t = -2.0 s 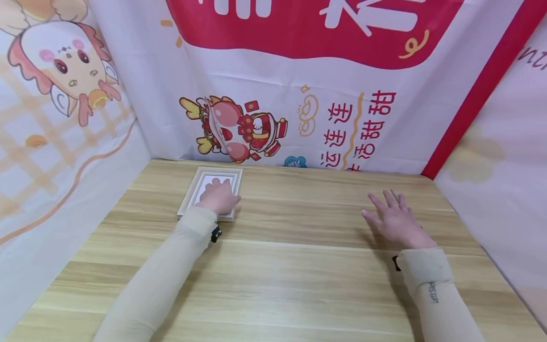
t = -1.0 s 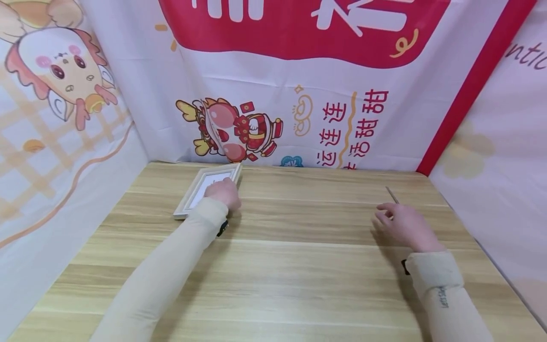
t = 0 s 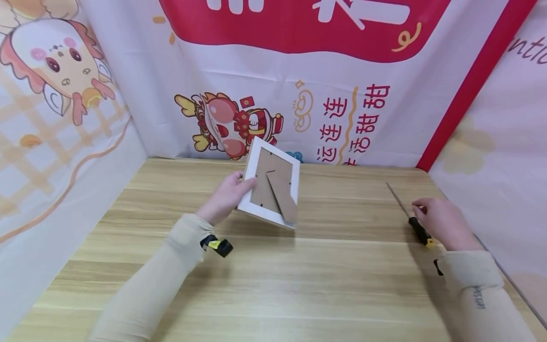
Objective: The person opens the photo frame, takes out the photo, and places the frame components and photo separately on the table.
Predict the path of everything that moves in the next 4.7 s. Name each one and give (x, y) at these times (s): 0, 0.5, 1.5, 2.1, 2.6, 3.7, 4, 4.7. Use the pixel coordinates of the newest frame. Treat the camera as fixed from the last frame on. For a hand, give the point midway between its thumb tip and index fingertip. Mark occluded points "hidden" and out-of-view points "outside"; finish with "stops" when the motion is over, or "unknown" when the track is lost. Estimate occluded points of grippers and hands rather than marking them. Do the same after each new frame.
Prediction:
white photo frame: (270, 183) (295, 206) (302, 223) stops
screwdriver with black and yellow handle: (412, 219) (412, 219) (412, 219) (412, 219) (402, 204) (351, 163) (335, 188) (333, 204)
left hand: (252, 180) (277, 208) (282, 224) (282, 223) (282, 232) (279, 231) stops
right hand: (408, 207) (415, 210) (413, 212) (415, 212) (408, 220) (377, 197) (345, 215) (337, 226)

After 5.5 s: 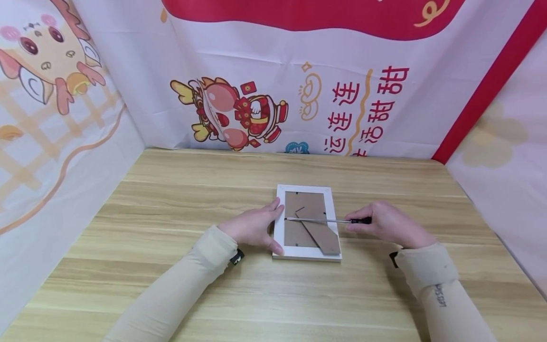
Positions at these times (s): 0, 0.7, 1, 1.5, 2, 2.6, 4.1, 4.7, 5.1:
screwdriver with black and yellow handle: (342, 220) (341, 222) (340, 223) (341, 222) (340, 217) (322, 201) (339, 216) (312, 198) (297, 198)
right hand: (340, 227) (340, 228) (338, 228) (340, 228) (338, 223) (324, 210) (339, 221) (316, 202) (298, 193)

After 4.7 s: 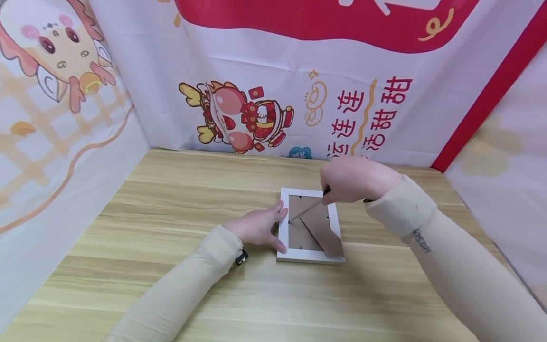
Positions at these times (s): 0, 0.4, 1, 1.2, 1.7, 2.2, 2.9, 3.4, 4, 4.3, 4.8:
screwdriver with black and yellow handle: (320, 201) (305, 200) (294, 202) (292, 203) (296, 203) (333, 197) (347, 220) (335, 206) (302, 208) (296, 210) (296, 212)
right hand: (323, 205) (306, 196) (294, 191) (290, 192) (296, 194) (334, 202) (346, 224) (333, 212) (306, 200) (298, 198) (296, 198)

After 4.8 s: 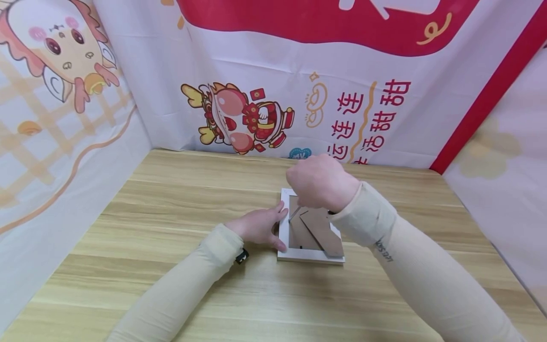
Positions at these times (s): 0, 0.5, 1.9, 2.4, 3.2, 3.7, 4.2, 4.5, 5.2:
screwdriver with black and yellow handle: (297, 211) (305, 208) (360, 206) (373, 201) (403, 209) (405, 230) stops
right hand: (297, 198) (310, 201) (360, 210) (371, 205) (400, 214) (396, 231) (392, 223) (365, 208) (331, 207)

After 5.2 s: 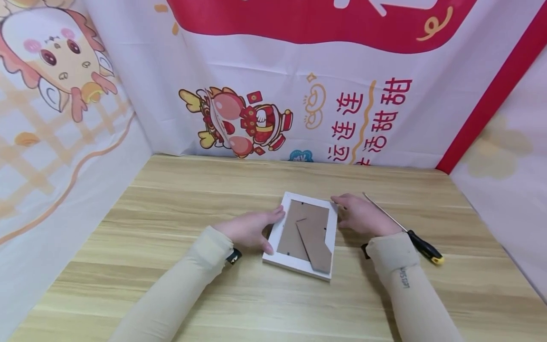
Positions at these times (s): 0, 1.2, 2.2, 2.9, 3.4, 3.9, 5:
white photo frame: (303, 234) (303, 219) stops
screwdriver with black and yellow handle: (407, 232) (407, 232) (407, 232) (407, 232) (407, 232) (408, 234) (413, 213)
left hand: (276, 230) (261, 219) (259, 199) (270, 213) (268, 224) stops
right hand: (331, 210) (339, 222) (331, 246) (341, 212) (385, 215) (405, 232) (408, 218)

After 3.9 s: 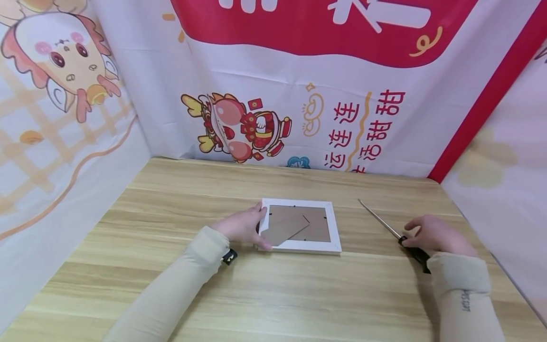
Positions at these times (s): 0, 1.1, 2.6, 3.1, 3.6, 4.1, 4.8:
screwdriver with black and yellow handle: (401, 238) (406, 218) (335, 225) stops
right hand: (399, 237) (402, 223) (335, 229) stops

